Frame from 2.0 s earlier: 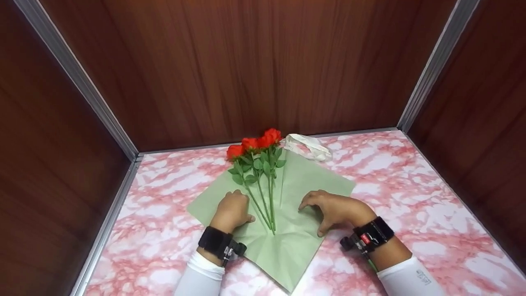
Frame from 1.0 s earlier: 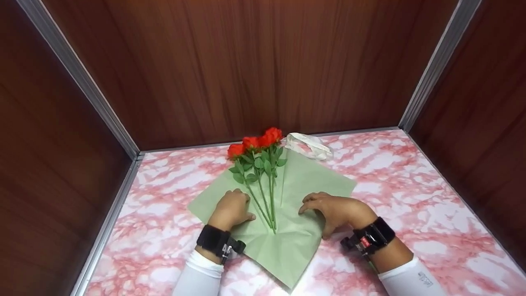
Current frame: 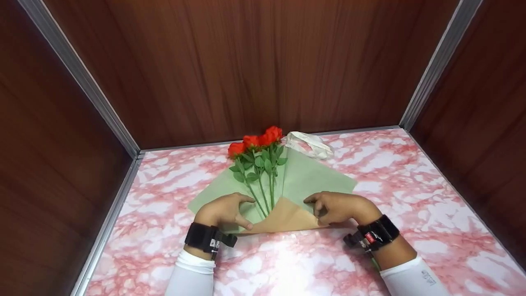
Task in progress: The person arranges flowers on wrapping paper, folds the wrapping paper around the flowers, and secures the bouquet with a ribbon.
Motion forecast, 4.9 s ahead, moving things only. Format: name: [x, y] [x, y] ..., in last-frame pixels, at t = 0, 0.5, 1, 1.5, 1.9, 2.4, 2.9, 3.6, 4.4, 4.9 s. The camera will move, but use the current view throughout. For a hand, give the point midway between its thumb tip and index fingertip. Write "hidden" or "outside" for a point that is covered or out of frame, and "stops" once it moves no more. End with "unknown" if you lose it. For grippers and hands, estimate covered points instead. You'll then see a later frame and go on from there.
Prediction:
left hand: [259, 212] [256, 214] [251, 217] [252, 216] [276, 205] [305, 220] [304, 224] [296, 222] [278, 222] [263, 223]

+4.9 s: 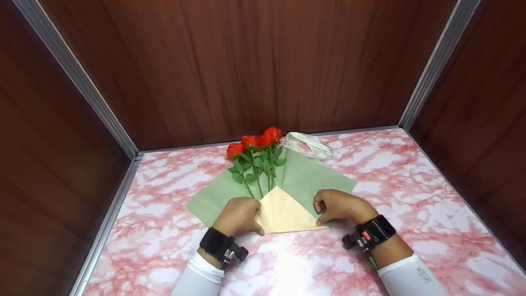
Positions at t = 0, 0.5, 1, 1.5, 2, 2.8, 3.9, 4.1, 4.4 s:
green and tan wrapping paper: [275, 197] [275, 198] [275, 197] [275, 198] [275, 198] [275, 196] [281, 190] stops
left hand: [262, 224] [246, 225] [230, 224] [220, 217] [210, 186] [202, 173] [252, 177] [263, 187] [275, 197]
right hand: [324, 217] [325, 217] [325, 217] [325, 217] [324, 217] [322, 217] [273, 204] [273, 197] [276, 189]

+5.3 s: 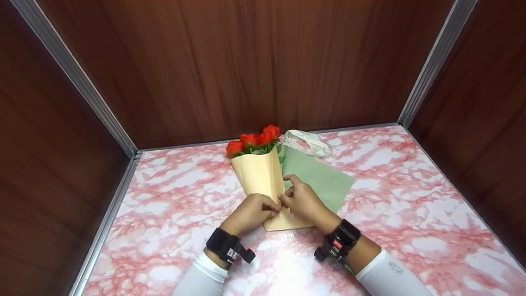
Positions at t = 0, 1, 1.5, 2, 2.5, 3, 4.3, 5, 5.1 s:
left hand: [281, 211] [271, 217] [265, 215] [260, 205] [253, 192] [246, 178] [245, 171] [257, 189] [260, 192]
right hand: [285, 184] [290, 202] [290, 209] stops

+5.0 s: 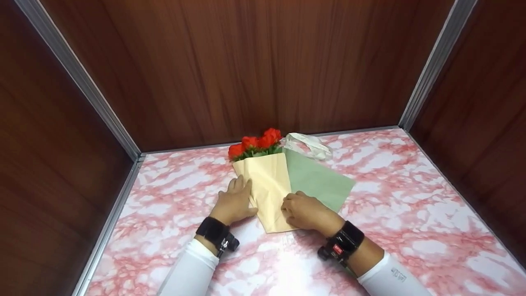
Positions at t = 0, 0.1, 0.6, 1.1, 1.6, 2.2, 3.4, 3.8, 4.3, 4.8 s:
left hand: [258, 191] [260, 194] [269, 204] [274, 208] [276, 207] [279, 203] unknown
right hand: [292, 213] [292, 212] [292, 212] [292, 212] [292, 212] [296, 214] [336, 178] [351, 185] [343, 188] [334, 182]

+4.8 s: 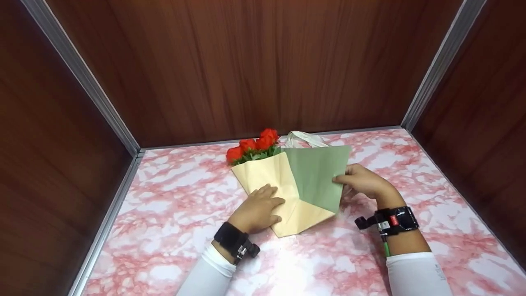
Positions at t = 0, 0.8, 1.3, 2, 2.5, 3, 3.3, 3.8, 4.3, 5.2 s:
green and tan wrapping paper: [288, 187] [282, 183] [276, 185] [277, 184] [271, 182] [269, 182] [266, 184] [263, 187] [266, 190] [266, 190]
left hand: [286, 207] [286, 198] [287, 200] [280, 203] [278, 199] [262, 192] [262, 182] [259, 177] [278, 203] [287, 205]
right hand: [337, 182] [314, 164] [297, 178] [295, 211] [282, 218] [280, 222] [283, 226] [287, 229] [288, 218] [294, 199]

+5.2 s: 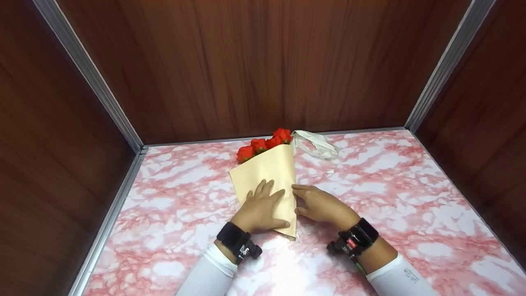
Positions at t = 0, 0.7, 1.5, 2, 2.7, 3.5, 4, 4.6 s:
right hand: [298, 198] [297, 187] [296, 169] [295, 160] [297, 174] [296, 205] [294, 211] [292, 213]

